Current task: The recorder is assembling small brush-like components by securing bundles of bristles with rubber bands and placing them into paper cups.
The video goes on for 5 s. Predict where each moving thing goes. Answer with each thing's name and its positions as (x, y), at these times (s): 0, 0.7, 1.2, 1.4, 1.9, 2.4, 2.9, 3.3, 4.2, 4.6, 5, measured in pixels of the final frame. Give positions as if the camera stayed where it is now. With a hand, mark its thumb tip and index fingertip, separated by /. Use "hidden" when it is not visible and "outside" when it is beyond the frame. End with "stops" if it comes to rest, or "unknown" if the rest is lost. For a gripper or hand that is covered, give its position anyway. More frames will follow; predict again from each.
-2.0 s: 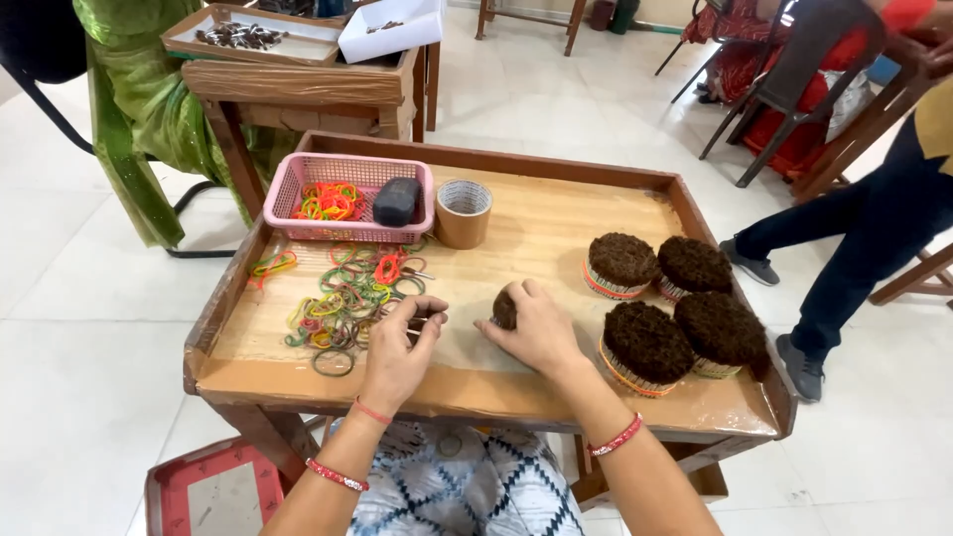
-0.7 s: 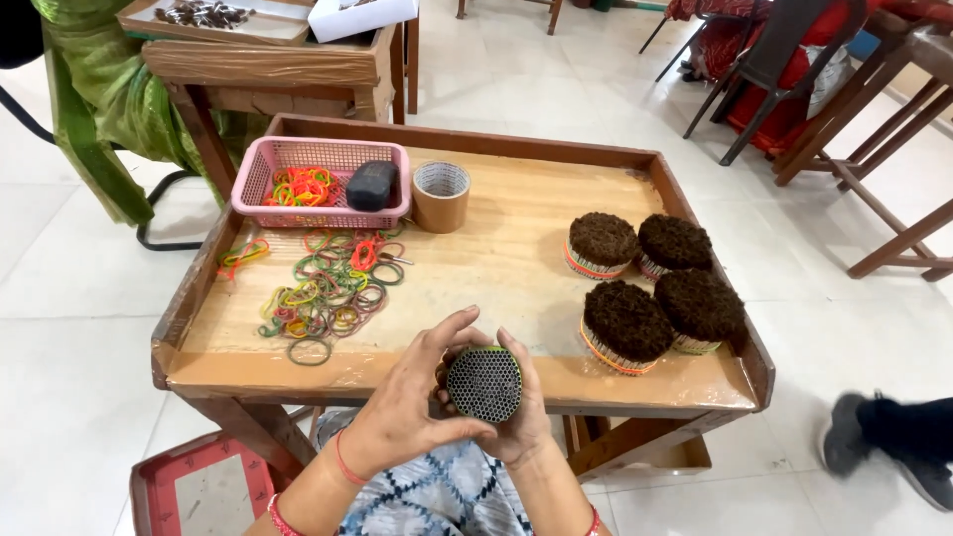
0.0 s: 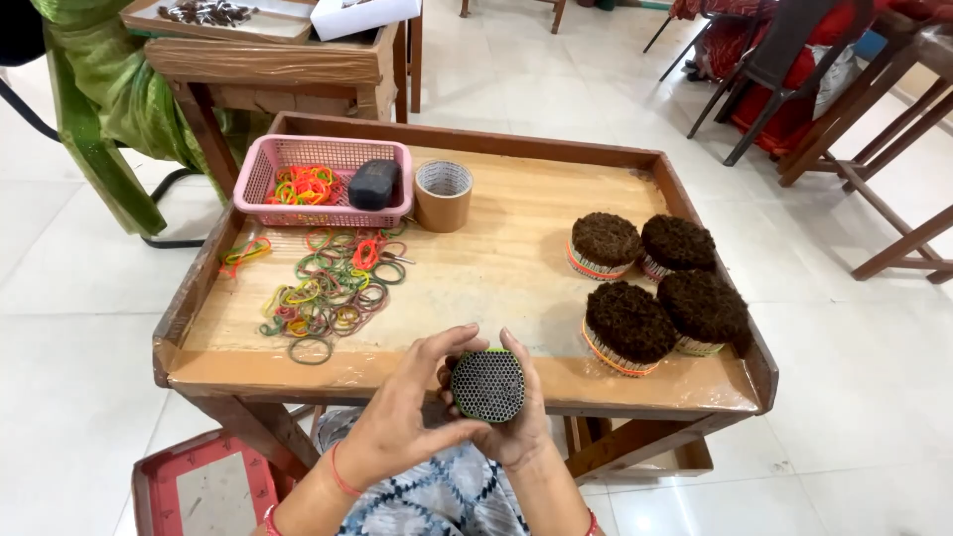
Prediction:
left hand: (482, 434)/(464, 326) (483, 438)/(455, 326) (479, 430)/(457, 313) (481, 435)/(457, 317) (497, 429)/(442, 330) (486, 431)/(444, 332) (483, 440)/(469, 341) (483, 425)/(434, 340) (475, 414)/(446, 352) (476, 413)/(453, 358) (489, 425)/(451, 340)
right hand: (515, 334)/(458, 355) (519, 341)/(456, 349) (518, 343)/(452, 351) (518, 345)/(458, 349) (536, 366)/(490, 331) (531, 360)/(484, 345) (522, 364)/(475, 356) (538, 359)/(494, 338) stops

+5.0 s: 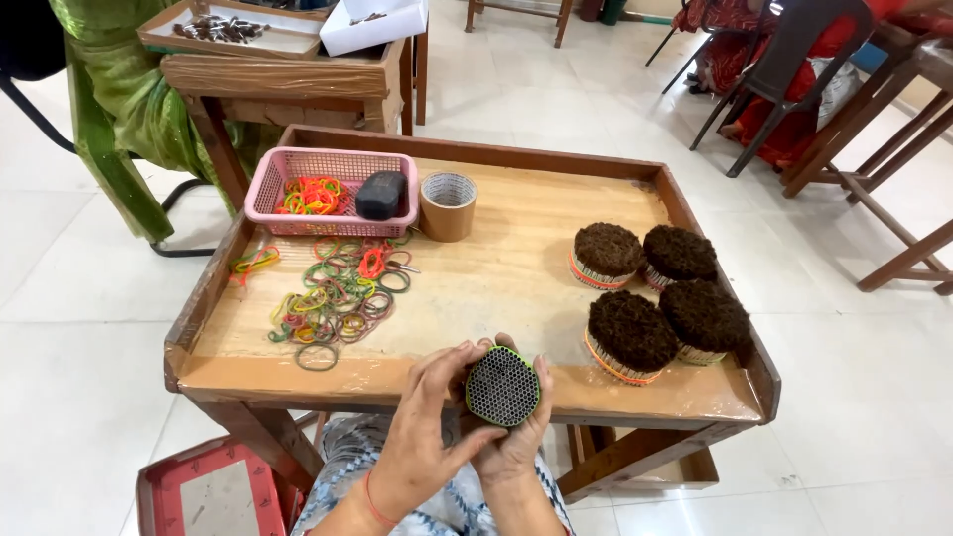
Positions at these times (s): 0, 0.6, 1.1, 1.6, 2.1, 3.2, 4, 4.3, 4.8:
small bundle of brown bristles in metal ferrules: (502, 387) (494, 392) (491, 396) (508, 381) (512, 382) (496, 392) (491, 361) (506, 307) (505, 300)
left hand: (496, 429)/(458, 345) (494, 439)/(486, 327) (490, 442)/(506, 334) (508, 441)/(465, 334) (500, 425)/(455, 355) (499, 438)/(480, 331) (483, 428)/(446, 317) (412, 419)/(406, 381) (362, 340)/(367, 321)
right hand: (545, 361)/(505, 341) (535, 367)/(484, 360) (529, 364)/(495, 353) (550, 354)/(502, 337) (555, 360)/(511, 338) (538, 360)/(492, 341) (520, 327)/(491, 321) (483, 317)/(504, 292) (483, 310)/(505, 293)

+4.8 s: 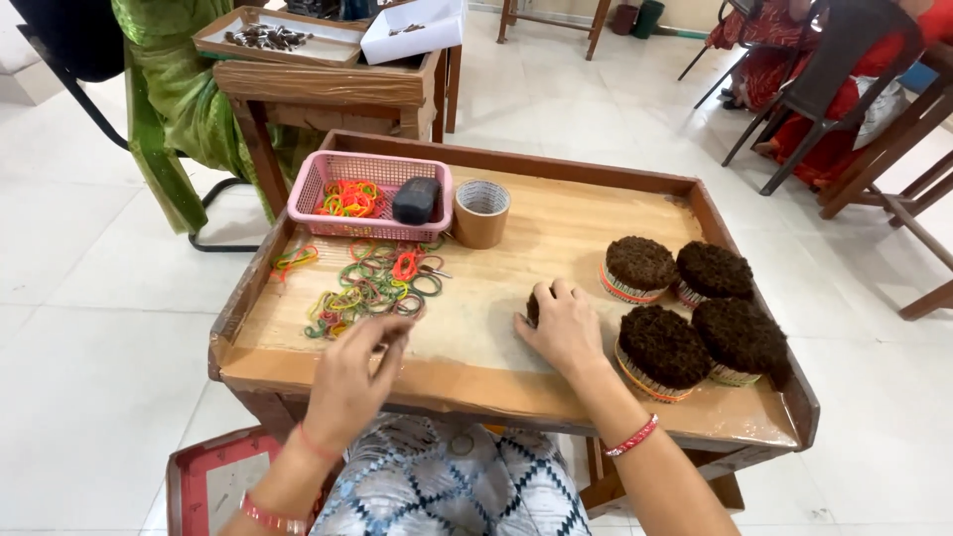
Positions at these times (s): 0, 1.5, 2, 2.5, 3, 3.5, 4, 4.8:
small bundle of brown bristles in metal ferrules: (539, 308) (486, 327) (468, 304) (471, 345) (536, 423) (534, 402) (563, 393) (614, 368)
pink-orange rubber band: hidden hidden (348, 227) (432, 299) (456, 386) (551, 402) (526, 429) (547, 451)
left hand: (402, 340)/(408, 322) (427, 257)/(428, 244) (346, 220)/(348, 212) (422, 289)/(434, 276) (427, 397)/(445, 370) (545, 456)/(547, 364) (546, 453)/(511, 388) (475, 507)/(461, 497)
right hand: (517, 317)/(540, 301) (512, 288)/(475, 291) (471, 272)/(452, 276) (487, 301)/(444, 308) (566, 370)/(504, 385) (577, 376)/(548, 364) (610, 370)/(557, 362) (657, 351)/(601, 332)

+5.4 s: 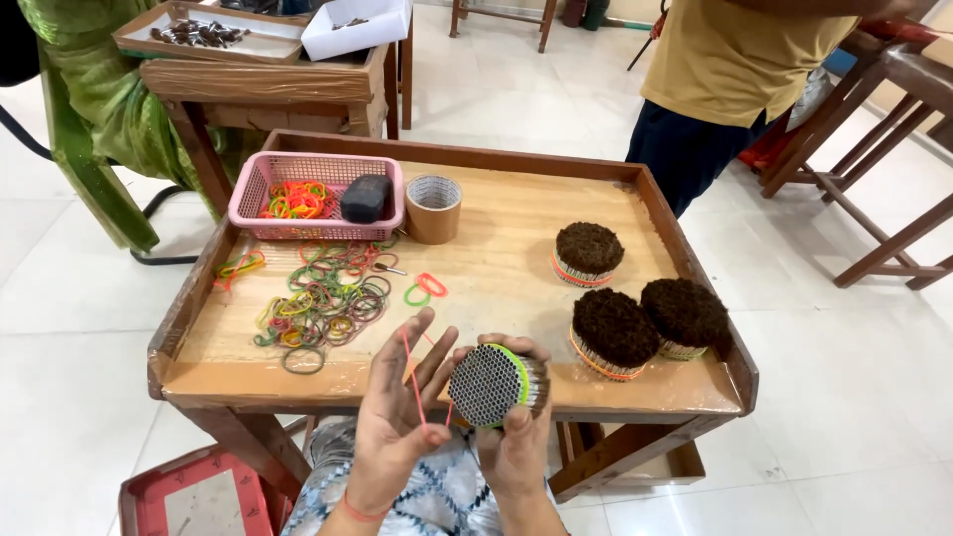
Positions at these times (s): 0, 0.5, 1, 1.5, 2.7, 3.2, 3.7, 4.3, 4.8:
small bundle of brown bristles in metal ferrules: (494, 384) (485, 408) (519, 346) (510, 280) (477, 403) (483, 388) (509, 374) (585, 346) (497, 378)
pink-orange rubber band: (417, 387) (465, 392) (513, 346) hidden hidden hidden hidden hidden hidden
green rubber band: (417, 295) (417, 295) (417, 295) (417, 295) (403, 368) (497, 379) (501, 403) (482, 418) (428, 395)
left hand: (436, 420)/(405, 318) (477, 436)/(463, 353) (427, 415)/(429, 395) (414, 359)/(414, 352) (384, 385)/(393, 378) (491, 439)/(492, 340) (500, 429)/(493, 415) (353, 509)/(352, 515) (461, 433)/(419, 323)
right hand: (521, 416)/(511, 344) (462, 458)/(479, 387) (507, 365)/(512, 310) (480, 287)/(510, 265) (506, 356)/(450, 373) (519, 367)/(501, 346) (557, 351)/(508, 346) (631, 327)/(584, 309) (554, 375)/(515, 338)

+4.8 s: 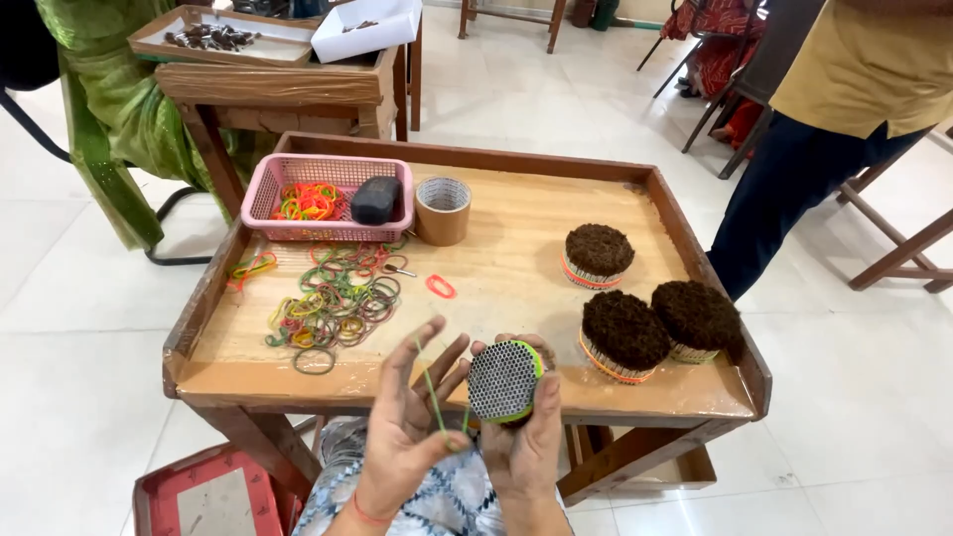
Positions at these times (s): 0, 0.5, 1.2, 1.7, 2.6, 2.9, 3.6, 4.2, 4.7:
small bundle of brown bristles in metal ferrules: (505, 381) (494, 408) (506, 367) (509, 370) (551, 345) (577, 349) (477, 397) (469, 420) (503, 332)
green rubber band: (435, 399) (468, 401) (506, 373) (504, 366) (515, 414) (480, 425) (435, 398) (451, 409) (471, 337)
left hand: (469, 438)/(426, 326) (482, 445)/(466, 348) (466, 389)/(463, 366) (474, 395)/(470, 359) (453, 495)/(455, 486) (302, 530)/(327, 525) (471, 454)/(431, 342) (457, 429)/(449, 371) (437, 424)/(437, 416)
right hand: (562, 378)/(523, 341) (472, 458)/(495, 369) (530, 375)/(502, 337) (505, 386)/(527, 337) (586, 344)/(570, 320) (618, 350)/(584, 314) (466, 432)/(488, 354) (446, 475)/(458, 387) (481, 362)/(488, 297)

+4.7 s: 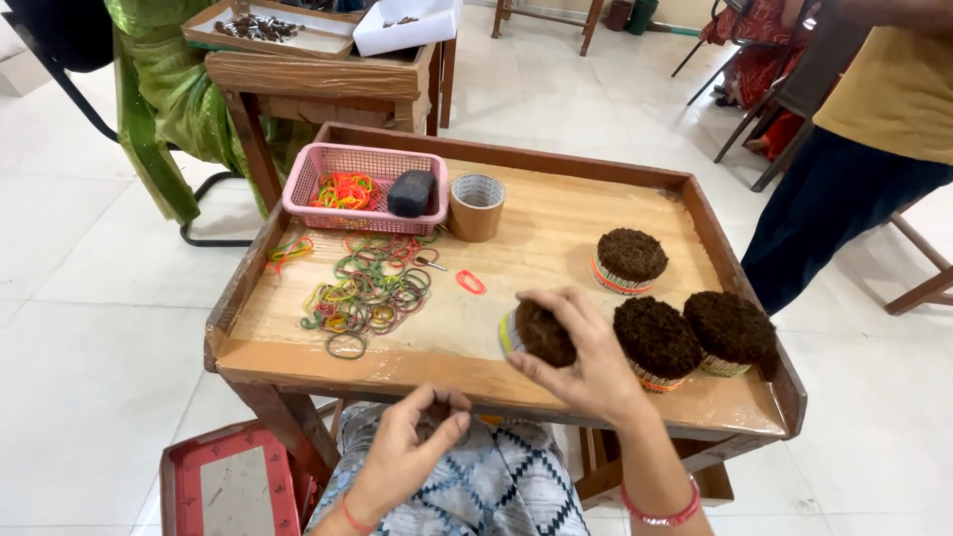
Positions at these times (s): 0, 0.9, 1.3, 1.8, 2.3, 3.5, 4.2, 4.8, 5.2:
small bundle of brown bristles in metal ferrules: (538, 333) (534, 300) (529, 303) (532, 308) stops
single bristle tuft in metal ferrule: (430, 265) (430, 265) (430, 265) (430, 265) (460, 279) (482, 316) (513, 315) hidden hidden
left hand: (464, 419)/(463, 410) (468, 447)/(467, 439) (461, 444)/(460, 437) (448, 301)/(450, 293) (466, 284)/(467, 273) (467, 319)/(479, 314) (504, 323)/(508, 314) (495, 327)/(503, 323) (501, 321)/(502, 310)
right hand: (513, 361)/(526, 297) (499, 314)/(539, 289) (507, 335)/(530, 271) (508, 343)/(539, 266) (516, 347)/(551, 264) (511, 344)/(530, 285) (513, 348)/(530, 288) stops

